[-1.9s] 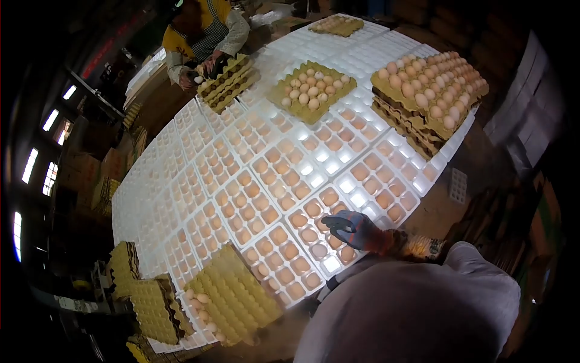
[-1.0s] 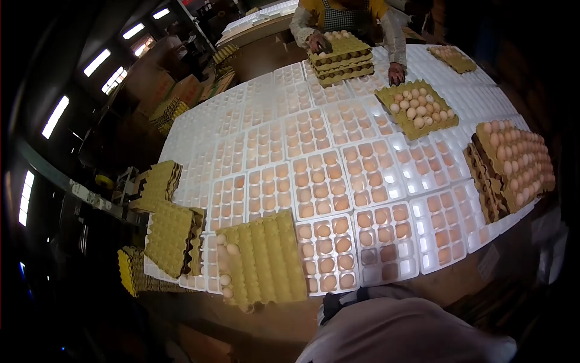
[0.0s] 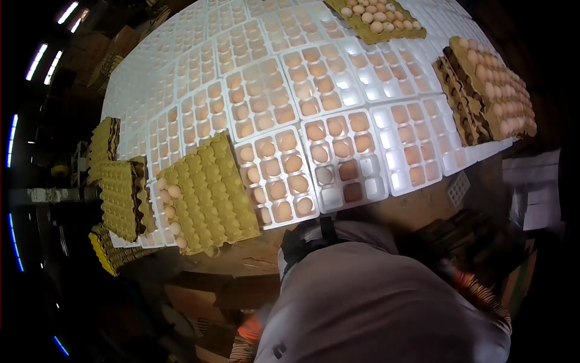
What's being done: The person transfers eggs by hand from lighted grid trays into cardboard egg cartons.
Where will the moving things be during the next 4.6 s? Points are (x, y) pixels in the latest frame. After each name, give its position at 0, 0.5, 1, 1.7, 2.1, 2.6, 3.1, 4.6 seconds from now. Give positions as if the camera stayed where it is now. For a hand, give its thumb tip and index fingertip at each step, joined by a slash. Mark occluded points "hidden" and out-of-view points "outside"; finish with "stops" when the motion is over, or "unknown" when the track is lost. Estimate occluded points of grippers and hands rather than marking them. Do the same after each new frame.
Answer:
handful of brown eggs: (178, 235) (178, 235) (179, 235) (165, 235) (168, 235) (171, 234) (344, 201) hidden
handful of brown eggs: (169, 188) (169, 188) (169, 188) (168, 178) (163, 166) (165, 187) (370, 165) hidden
left hand: (279, 307)/(283, 303) (235, 250)/(235, 244) (190, 240)/(172, 239) (175, 238)/(167, 227) (162, 225)/(156, 212) (168, 239)/(167, 229) (346, 213)/(342, 192) (280, 159)/(262, 146)
right hand: (451, 237)/(446, 243) (318, 218)/(311, 217) (169, 205)/(165, 194) (155, 190)/(156, 179) (141, 177)/(139, 172) (164, 196)/(162, 176) (375, 171)/(380, 150) (380, 163)/(377, 151)

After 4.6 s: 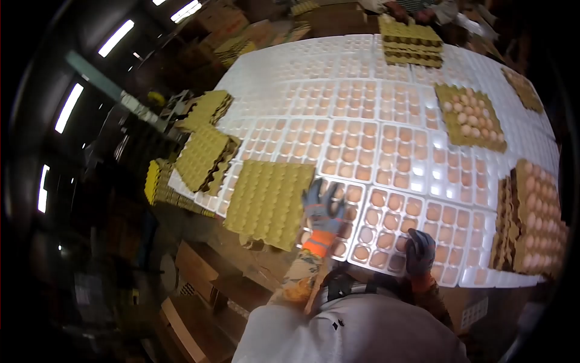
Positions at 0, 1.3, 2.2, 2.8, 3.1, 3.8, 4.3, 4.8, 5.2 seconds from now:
green cardboard egg tray: (270, 203) (192, 154) (200, 155) (205, 156) stops
handful of brown eggs: hidden hidden hidden (530, 234) (533, 240) (528, 210) (440, 184) (428, 158) hidden
handful of brown eggs: hidden hidden (539, 261) hidden (541, 243) (544, 222) (461, 188) hidden hidden
left hand: (341, 203)/(334, 187) (180, 179)/(177, 177) (462, 242)/(468, 227) (531, 229)/(533, 225) (528, 249)/(537, 234) (524, 219)/(522, 196) (444, 191)/(444, 176) (431, 159)/(436, 151) (468, 165)/(473, 151)
right hand: (408, 244)/(410, 234) (206, 125)/(212, 120) (537, 265)/(544, 250) (549, 256)/(551, 249) (539, 249)/(544, 234) (539, 236)/(545, 217) (460, 194)/(463, 181) (435, 133)/(432, 127) (511, 174)/(515, 159)

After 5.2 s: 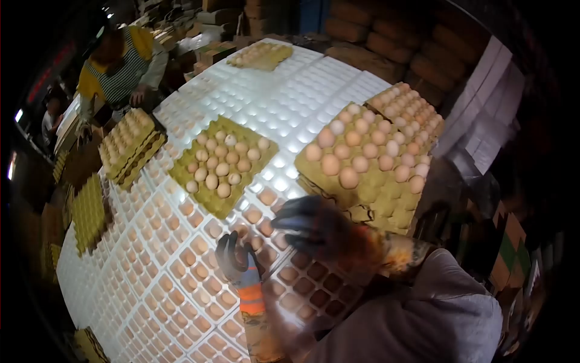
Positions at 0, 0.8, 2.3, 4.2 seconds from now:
cardboard tray partly filled with pale eggs: (222, 164) (222, 164) (222, 164) (271, 98)
handful of brown eggs: hidden (323, 179) (275, 125) hidden
handful of brown eggs: hidden (360, 141) (284, 118) hidden
left hand: (248, 247)/(238, 235) (331, 170)/(323, 168) (280, 131)/(267, 122) (254, 111)/(247, 111)
right hand: (292, 227)/(281, 212) (410, 128)/(391, 131) (290, 116)/(287, 112) (307, 78)/(311, 81)

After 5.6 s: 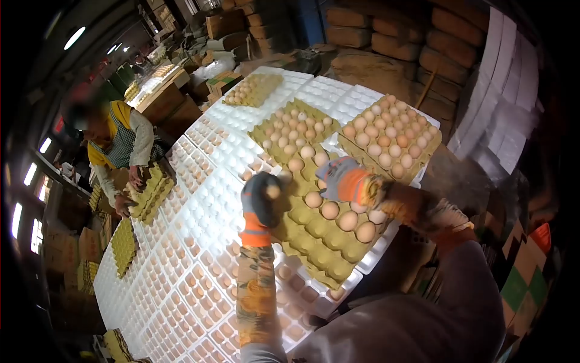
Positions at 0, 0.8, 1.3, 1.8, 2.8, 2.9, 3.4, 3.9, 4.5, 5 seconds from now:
handful of brown eggs: (272, 191) (224, 212) (207, 219) hidden hidden hidden hidden hidden hidden hidden
handful of brown eggs: (323, 181) (293, 162) (228, 179) (234, 194) hidden hidden hidden hidden hidden hidden
handful of brown eggs: hidden hidden hidden hidden (326, 209) (326, 209) (334, 209) (326, 191) (314, 165) (253, 203)
handful of brown eggs: hidden hidden hidden hidden hidden (309, 159) (310, 154) (332, 153) (372, 152) (277, 151)
left hand: (280, 187)/(279, 180) (286, 176)/(276, 174) (212, 219)/(204, 218) (233, 202)/(228, 199) (250, 213)/(243, 192) (274, 214)/(269, 194) (341, 218)/(329, 199) (307, 146)/(295, 140) (322, 176)/(328, 155) (264, 214)/(248, 196)
right hand: (322, 191)/(328, 179) (300, 166)/(290, 154) (233, 184)/(236, 173) (233, 188)/(228, 185) (269, 154)/(275, 152) (303, 163)/(320, 155) (315, 166)/(319, 150) (344, 171)/(357, 155) (377, 152)/(370, 160) (268, 143)/(266, 147)

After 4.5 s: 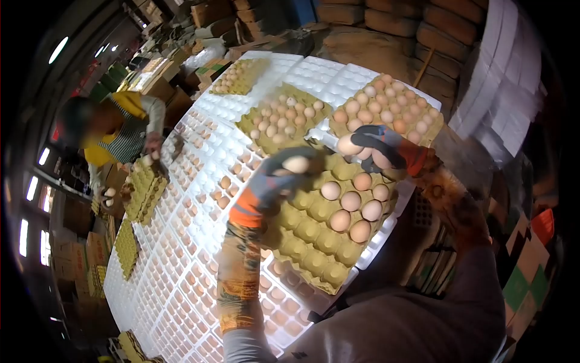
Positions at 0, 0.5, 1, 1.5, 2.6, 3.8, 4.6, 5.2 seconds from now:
handful of brown eggs: (295, 165) (234, 209) (184, 232) hidden hidden hidden hidden hidden
handful of brown eggs: (361, 149) (251, 154) (194, 227) hidden hidden hidden hidden hidden
handful of brown eggs: hidden hidden hidden hidden (340, 221) (326, 218) (192, 233) (195, 249)
handful of brown eggs: hidden hidden hidden hidden hidden (372, 209) (258, 176) (233, 193)
left hand: (302, 181)/(311, 153) (244, 222)/(227, 203) (188, 234)/(181, 229) (197, 210)/(190, 199) (345, 235)/(346, 211) (337, 228)/(337, 189) (194, 230)/(187, 222) (196, 247)/(190, 241)
right hand: (366, 150)/(361, 157) (239, 146)/(241, 148) (195, 228)/(193, 220) (205, 212)/(203, 206) (358, 183)/(366, 169) (370, 218)/(381, 197) (258, 187)/(254, 169) (239, 197)/(234, 195)

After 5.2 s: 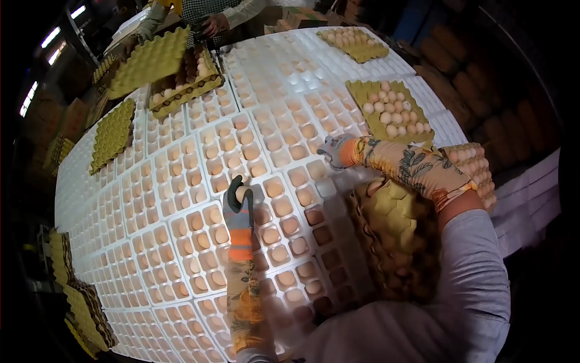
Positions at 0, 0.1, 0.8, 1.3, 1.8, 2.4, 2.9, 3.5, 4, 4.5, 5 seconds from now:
green cardboard egg tray: (403, 234) (403, 234) (403, 234) (403, 234) (403, 234) (403, 234) (418, 219) (173, 266) (140, 312) stops
stack of full cardboard egg trays: hidden hidden hidden hidden hidden hidden hidden (418, 281) (411, 231) (406, 223) (414, 222)
pinkish brown egg: (459, 231) (459, 231) (459, 231) (459, 231) (474, 203) (341, 161) hidden hidden hidden hidden hidden
left hand: (250, 192)/(241, 178) (259, 196)/(257, 183) (308, 154)/(301, 149) (312, 130)/(308, 131) (299, 155)/(296, 150) (302, 149)/(297, 140) (398, 262)/(380, 236) (222, 354)/(191, 357) (270, 301)/(254, 286) (351, 239)/(346, 230) (385, 237)/(373, 224)
right hand: (336, 162)/(325, 154) (334, 165)/(324, 158) (457, 166)/(451, 151) (482, 228)/(486, 215) (479, 207)/(478, 195) (348, 176)/(340, 162) (466, 202)/(463, 198) (236, 305)/(217, 298) (456, 201)/(464, 187) (450, 196)/(454, 186) (449, 183)/(449, 174)

